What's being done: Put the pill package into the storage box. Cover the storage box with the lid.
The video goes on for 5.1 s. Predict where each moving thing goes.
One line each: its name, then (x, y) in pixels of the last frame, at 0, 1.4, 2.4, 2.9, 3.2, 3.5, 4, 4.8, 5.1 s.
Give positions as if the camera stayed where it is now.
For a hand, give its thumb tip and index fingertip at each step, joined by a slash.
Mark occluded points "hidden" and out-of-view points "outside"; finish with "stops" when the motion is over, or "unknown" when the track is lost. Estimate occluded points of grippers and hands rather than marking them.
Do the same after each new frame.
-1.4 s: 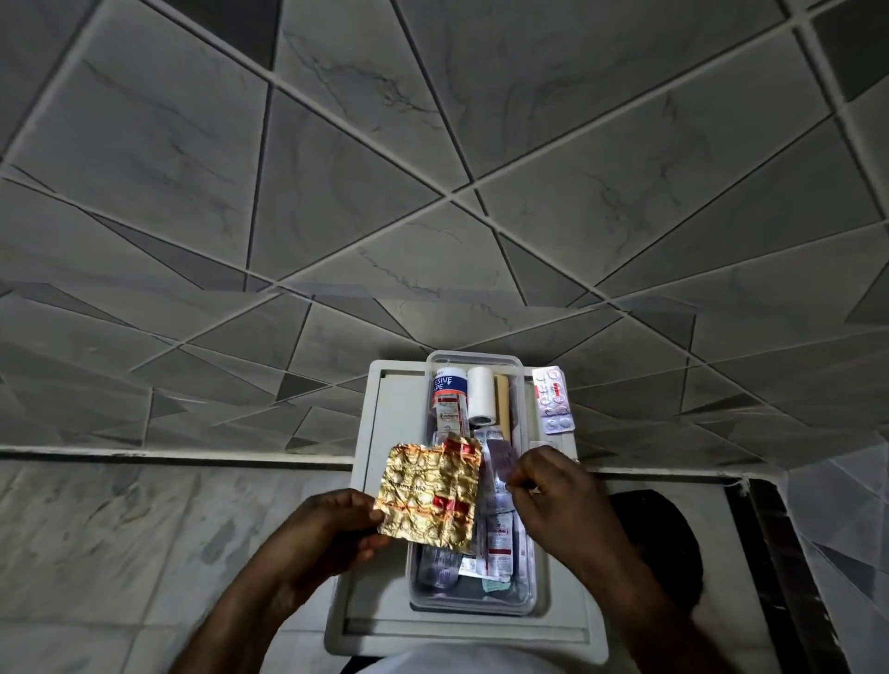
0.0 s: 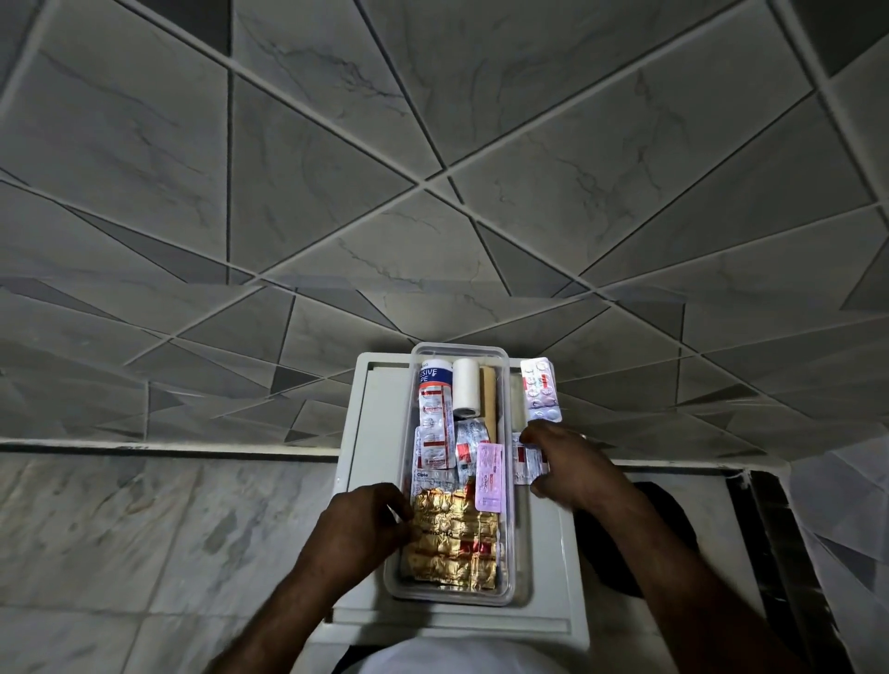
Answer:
square silver pill pack with red stripe: (528, 460) (435, 487) (455, 500) stops
long silver blister pack with red print: (540, 391) (540, 391) (539, 387) (535, 384) (500, 419) (471, 457) stops
left hand: (419, 527)/(415, 517) (394, 500)/(391, 495) (390, 503)/(393, 500) (390, 505)/(394, 504) (390, 507)/(394, 503) (389, 506)/(392, 505) (388, 508)/(394, 509) (413, 490)/(416, 472) (412, 491)/(418, 468)
right hand: (537, 490)/(523, 444) (451, 515)/(432, 449) (546, 415)/(556, 408) (535, 412)/(538, 411) (496, 444)/(498, 444) (516, 437)/(518, 453) (518, 503)/(510, 508) (507, 491)/(512, 503) (502, 485)/(512, 502)

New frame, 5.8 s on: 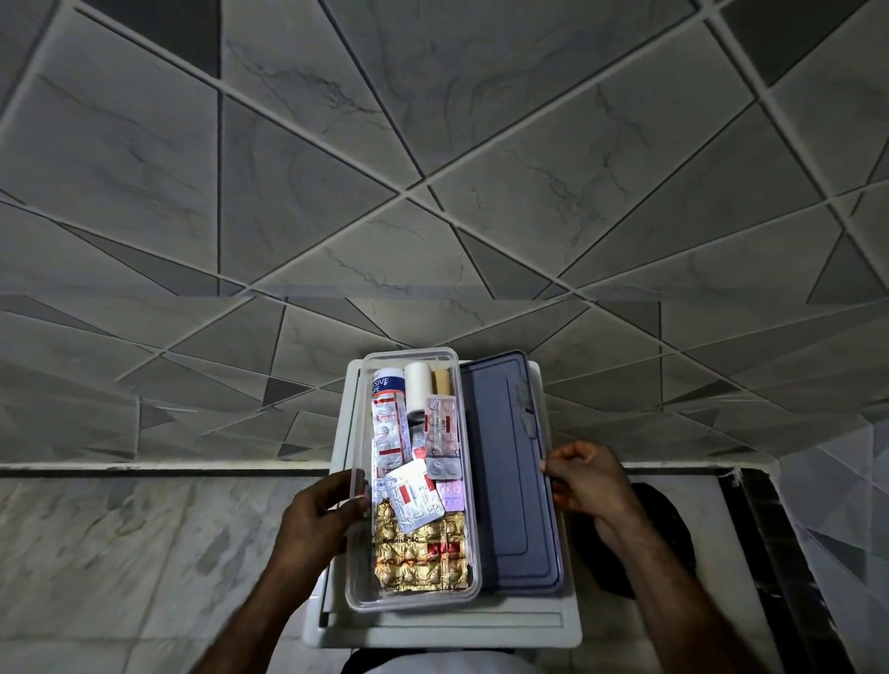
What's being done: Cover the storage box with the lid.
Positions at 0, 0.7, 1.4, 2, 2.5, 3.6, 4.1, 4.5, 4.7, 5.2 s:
clear plastic storage box: (413, 478) (414, 478) (422, 476) (440, 475) (449, 472) (409, 461) (426, 470) (397, 469) (368, 488) (368, 488)
blue-gray plastic lid: (510, 472) (504, 480) (505, 479) (505, 479) (505, 479) (508, 450) (482, 422) (441, 447) (439, 458) (435, 456)
small strip of yellow pills: (526, 411) (526, 411) (520, 414) (494, 379) (480, 387) (442, 384) (442, 384) hidden hidden hidden
left hand: (364, 503)/(366, 476) (368, 499)/(373, 473) (378, 492)/(383, 467) (401, 489)/(406, 464) (412, 485)/(416, 461) (376, 482)/(377, 458) (400, 485)/(404, 463) (402, 476)/(406, 459) (385, 457)/(390, 450) (415, 476)/(394, 453)
right hand: (540, 466)/(546, 464) (544, 487)/(552, 485) (517, 428)/(528, 435) (511, 393)/(514, 394) (495, 397)/(497, 401) (544, 425)/(551, 425) (503, 399)/(511, 383) (411, 439)/(412, 409) (395, 450)/(400, 420) (489, 417)/(501, 402)

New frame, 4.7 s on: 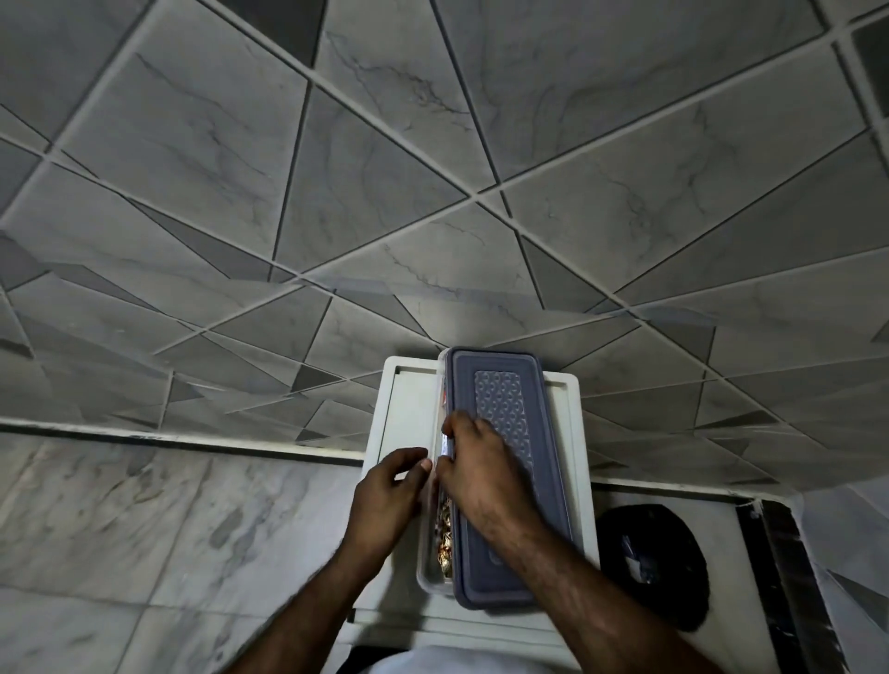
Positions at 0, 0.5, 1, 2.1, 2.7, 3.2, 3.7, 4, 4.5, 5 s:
blue-gray plastic lid: (506, 474) (495, 470) (481, 466) (490, 468) (491, 461) (492, 463) (495, 480) (501, 499) (491, 510) (493, 495)
left hand: (426, 460)/(430, 453) (456, 483)/(433, 456) (427, 466)/(426, 457) (450, 356)/(450, 373) (449, 348)/(441, 357) (438, 444)/(437, 446) (434, 532)/(426, 533) (443, 548)/(427, 539) (433, 589)/(418, 579) (440, 427)/(438, 435)
right hand: (438, 454)/(444, 424) (532, 429)/(543, 415) (530, 436)/(533, 420) (523, 366)/(528, 385) (529, 360)/(531, 379) (531, 457)/(532, 457) (534, 508)/(536, 511) (531, 534)/(537, 523) (529, 600)/(543, 586) (528, 450)/(534, 462)

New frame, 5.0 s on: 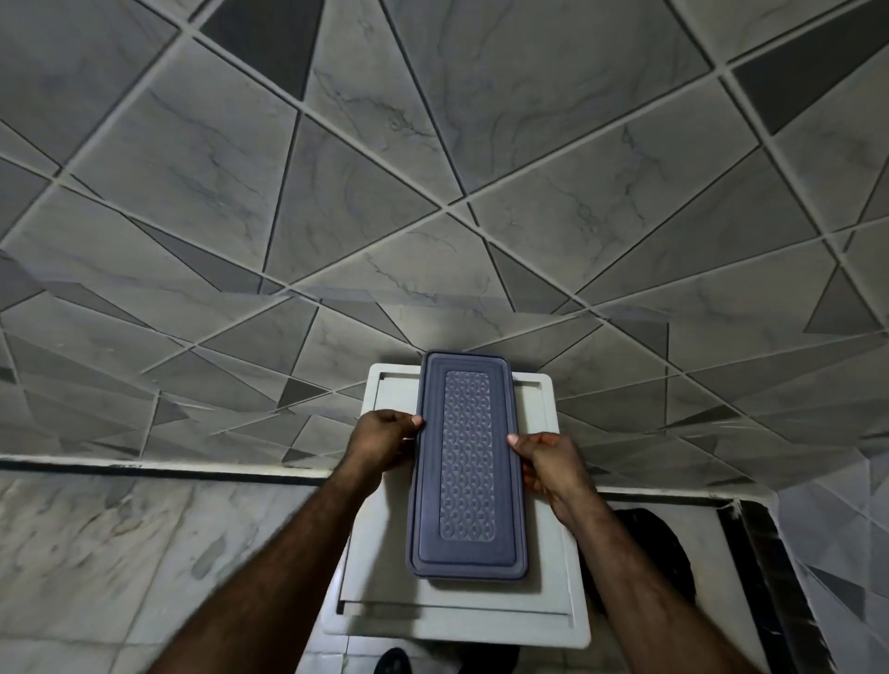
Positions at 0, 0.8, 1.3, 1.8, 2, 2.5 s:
left hand: (423, 420)/(421, 427) (427, 384)/(429, 394) (430, 371)/(429, 381) (435, 347)/(433, 360) (433, 390)/(432, 396) (433, 435)/(424, 437)
right hand: (505, 439)/(511, 449) (506, 397)/(511, 408) (498, 386)/(507, 393) (506, 356)/(510, 381) (503, 404)/(505, 407) (503, 447)/(514, 440)

